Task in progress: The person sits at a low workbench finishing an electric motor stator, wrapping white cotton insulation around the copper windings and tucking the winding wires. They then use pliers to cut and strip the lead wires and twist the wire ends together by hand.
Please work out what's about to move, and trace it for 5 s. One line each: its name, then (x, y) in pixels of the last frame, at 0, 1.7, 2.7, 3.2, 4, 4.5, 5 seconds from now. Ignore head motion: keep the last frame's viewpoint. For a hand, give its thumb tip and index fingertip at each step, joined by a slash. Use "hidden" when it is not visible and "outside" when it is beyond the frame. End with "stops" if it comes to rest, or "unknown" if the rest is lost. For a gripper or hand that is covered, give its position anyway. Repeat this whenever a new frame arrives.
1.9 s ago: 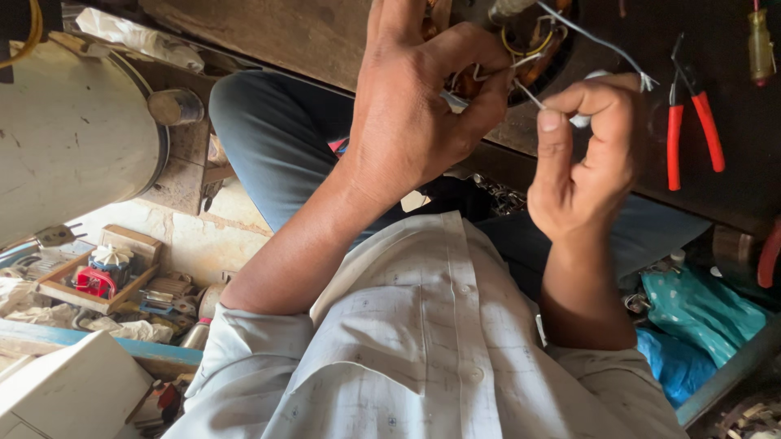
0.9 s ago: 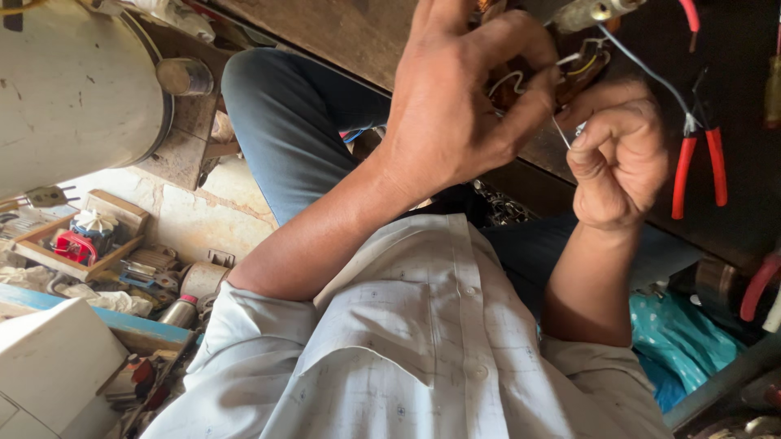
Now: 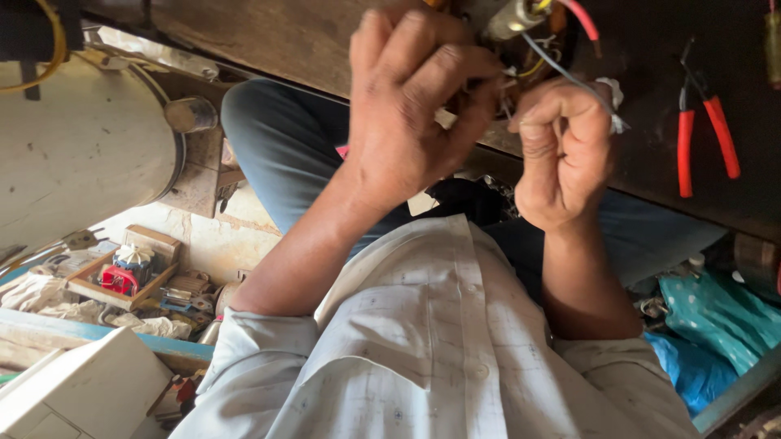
copper-wound motor stator with shaft and lead wires: (503, 51) outside (480, 40) (492, 39) (495, 37) (486, 28) (489, 20)
white cotton thread bundle: (609, 93) (540, 96) hidden hidden outside outside outside
left hand: (491, 89)/(491, 61) (534, 92)/(536, 33) (492, 102)/(483, 77) (506, 112)/(503, 86) (485, 105)/(499, 89) (498, 102)/(512, 74) (493, 90)/(500, 55)
right hand: (526, 117)/(536, 112) (553, 33)/(554, 34) (530, 98)/(537, 101) (527, 85)/(536, 89) outside outside unknown

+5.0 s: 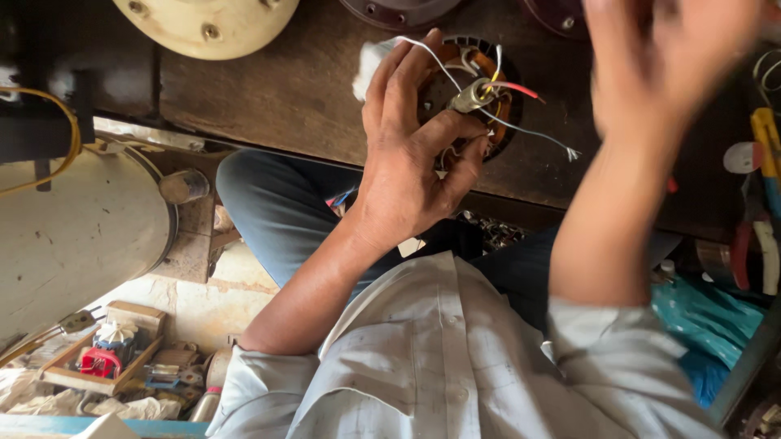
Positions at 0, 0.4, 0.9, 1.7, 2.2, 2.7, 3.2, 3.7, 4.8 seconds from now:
copper-wound motor stator with shaft and lead wires: (466, 98) (472, 103) (470, 101) (475, 106) (474, 111) (479, 107) (485, 88) hidden (474, 101)
left hand: (476, 147)/(478, 121) (483, 143)/(485, 117) (486, 145)/(482, 122) (476, 141)/(467, 123) (466, 163)/(461, 138) (465, 155)/(469, 140) (490, 139)/(495, 83) unknown

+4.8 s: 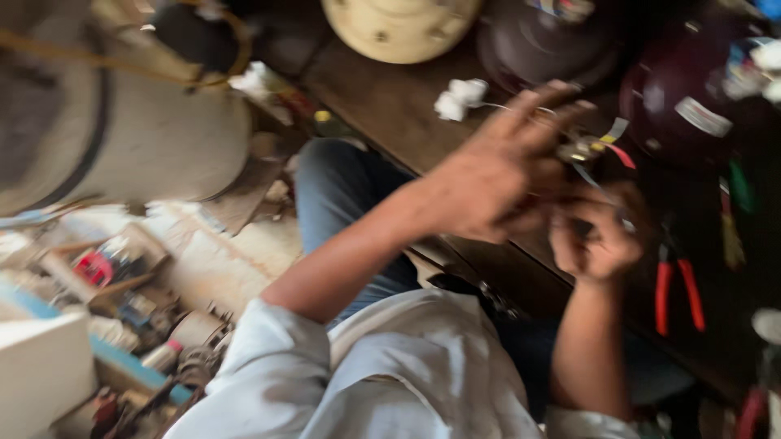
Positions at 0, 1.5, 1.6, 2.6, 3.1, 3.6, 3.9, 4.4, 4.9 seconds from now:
left hand: (546, 217)/(567, 181) (544, 226)/(532, 200) (544, 215)/(538, 196) (532, 205)/(537, 183) (541, 197)/(544, 182) (556, 181)/(562, 172) (546, 198)/(543, 178) (544, 193)/(534, 175) (540, 187)/(529, 170)

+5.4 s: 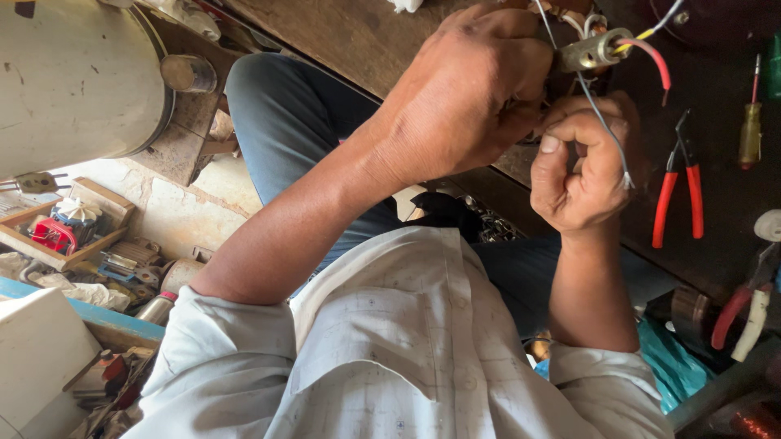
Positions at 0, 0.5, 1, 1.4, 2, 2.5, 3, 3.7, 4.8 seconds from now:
copper-wound motor stator with shaft and lead wires: (558, 67) (547, 65) (547, 62) (551, 64) (545, 65) (537, 64) (538, 69) (543, 71) (554, 48)
left hand: (529, 115)/(506, 98) (524, 115)/(520, 92) (532, 147)/(530, 125) (544, 132)/(533, 117) (526, 147)/(544, 125) (514, 155)/(531, 130) (528, 154)/(530, 131) (521, 155)/(537, 127) (510, 160)/(543, 97)
right hand: (549, 128)/(554, 128) (536, 140)/(549, 146) (530, 143)/(541, 148) (530, 141)/(545, 147) (535, 153)/(549, 151) (543, 138)/(582, 134) (553, 135)/(563, 122) (538, 145)/(555, 127) (560, 88)/(574, 84)

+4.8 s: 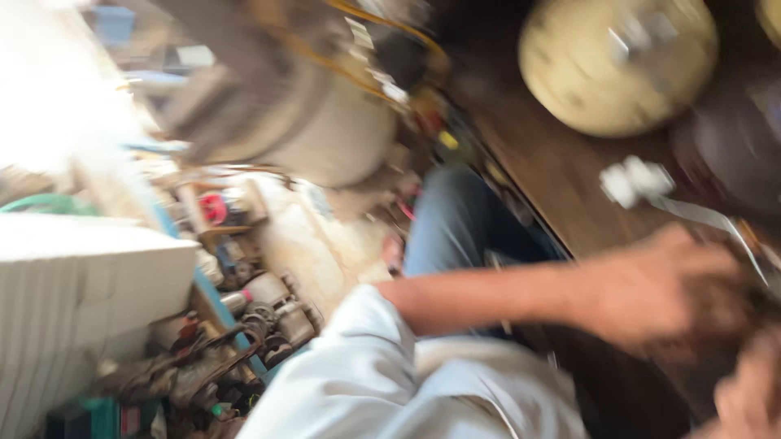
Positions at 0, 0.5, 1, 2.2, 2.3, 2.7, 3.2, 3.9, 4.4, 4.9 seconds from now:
copper-wound motor stator with shaft and lead wires: (759, 293) (754, 268) (772, 291) (732, 288) (735, 287) (737, 287) (764, 306) (724, 317) (715, 300) (709, 290)
left hand: (691, 359)/(746, 325) (691, 343)/(720, 329) (691, 353)/(736, 330) (681, 348)/(720, 345) (683, 344)/(723, 341) (708, 343)/(733, 336) (726, 351)/outside (646, 347)/(669, 284) (640, 331)/(687, 286) (641, 319)/(678, 290)

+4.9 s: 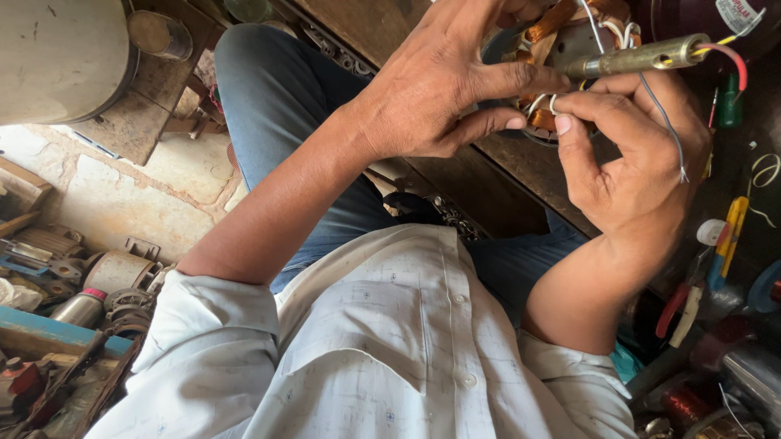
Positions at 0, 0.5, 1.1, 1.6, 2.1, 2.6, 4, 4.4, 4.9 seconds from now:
copper-wound motor stator with shaft and lead wires: (574, 67) (573, 67) (581, 78) (587, 89) (609, 101) (608, 93) (594, 79) (599, 75) (597, 73)
red-handled wire cutter pliers: (642, 192) (642, 192) (642, 192) (642, 192) (642, 192) (638, 191) (475, 201) (481, 198) (485, 197)
left hand: (516, 129)/(548, 80) (511, 124)/(526, 89) (520, 165)/(545, 113) (582, 146)/(583, 120) (602, 143)/(601, 129) (582, 131)/(593, 115) (562, 125)/(566, 117) stops
right hand: (572, 123)/(571, 108) (574, 118)/(577, 102) (612, 122)/(633, 102) (624, 113)/(644, 104) (683, 86)/(691, 77) (632, 206)/(655, 210) (504, 231)/(478, 219) (508, 227)/(484, 225) (514, 227)/(492, 235)

